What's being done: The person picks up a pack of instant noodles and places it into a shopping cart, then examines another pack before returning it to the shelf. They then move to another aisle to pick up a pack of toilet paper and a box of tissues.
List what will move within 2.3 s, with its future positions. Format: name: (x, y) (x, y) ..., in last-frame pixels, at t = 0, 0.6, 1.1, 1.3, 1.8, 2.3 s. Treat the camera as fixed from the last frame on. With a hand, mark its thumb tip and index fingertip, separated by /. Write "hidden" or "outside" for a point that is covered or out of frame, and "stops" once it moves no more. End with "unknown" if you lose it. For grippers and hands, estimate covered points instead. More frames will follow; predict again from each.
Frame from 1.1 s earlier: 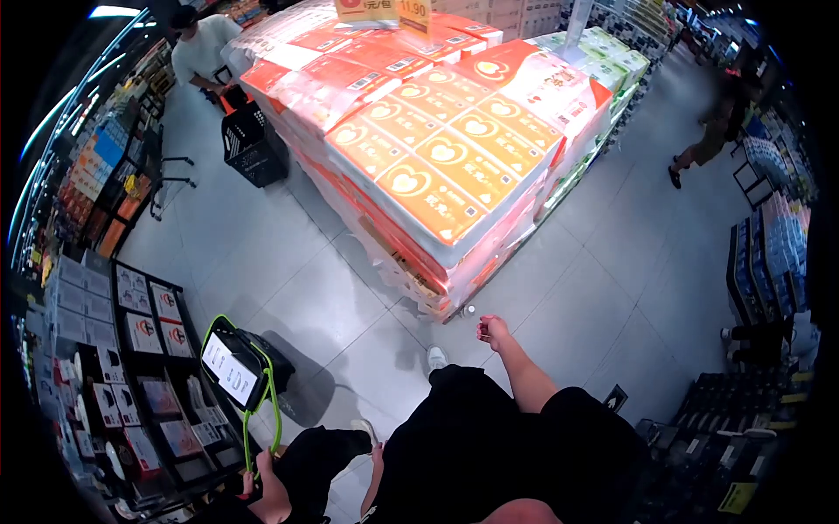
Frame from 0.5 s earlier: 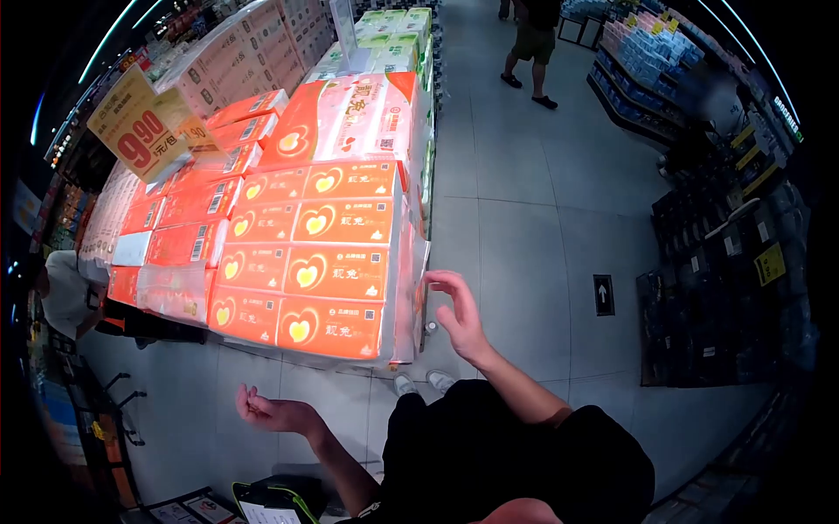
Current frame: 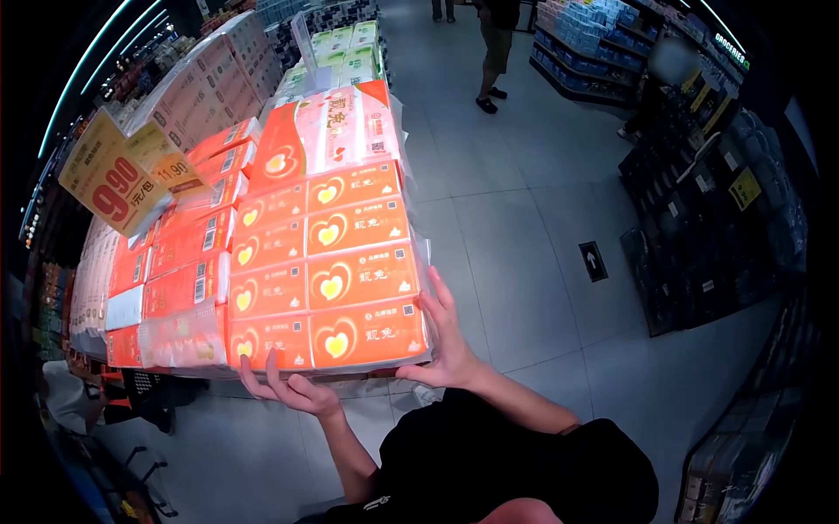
left hand: (291, 376)/(258, 350) (271, 375)/(248, 349) (271, 378)/(249, 352) (249, 375)/(230, 349) (222, 380)/(201, 354) (171, 367)/(161, 362)
right hand: (395, 380)/(417, 296) (387, 376)/(412, 298) (393, 370)/(411, 289) (400, 376)/(409, 292) (390, 363)/(410, 291) (389, 362)/(412, 294)

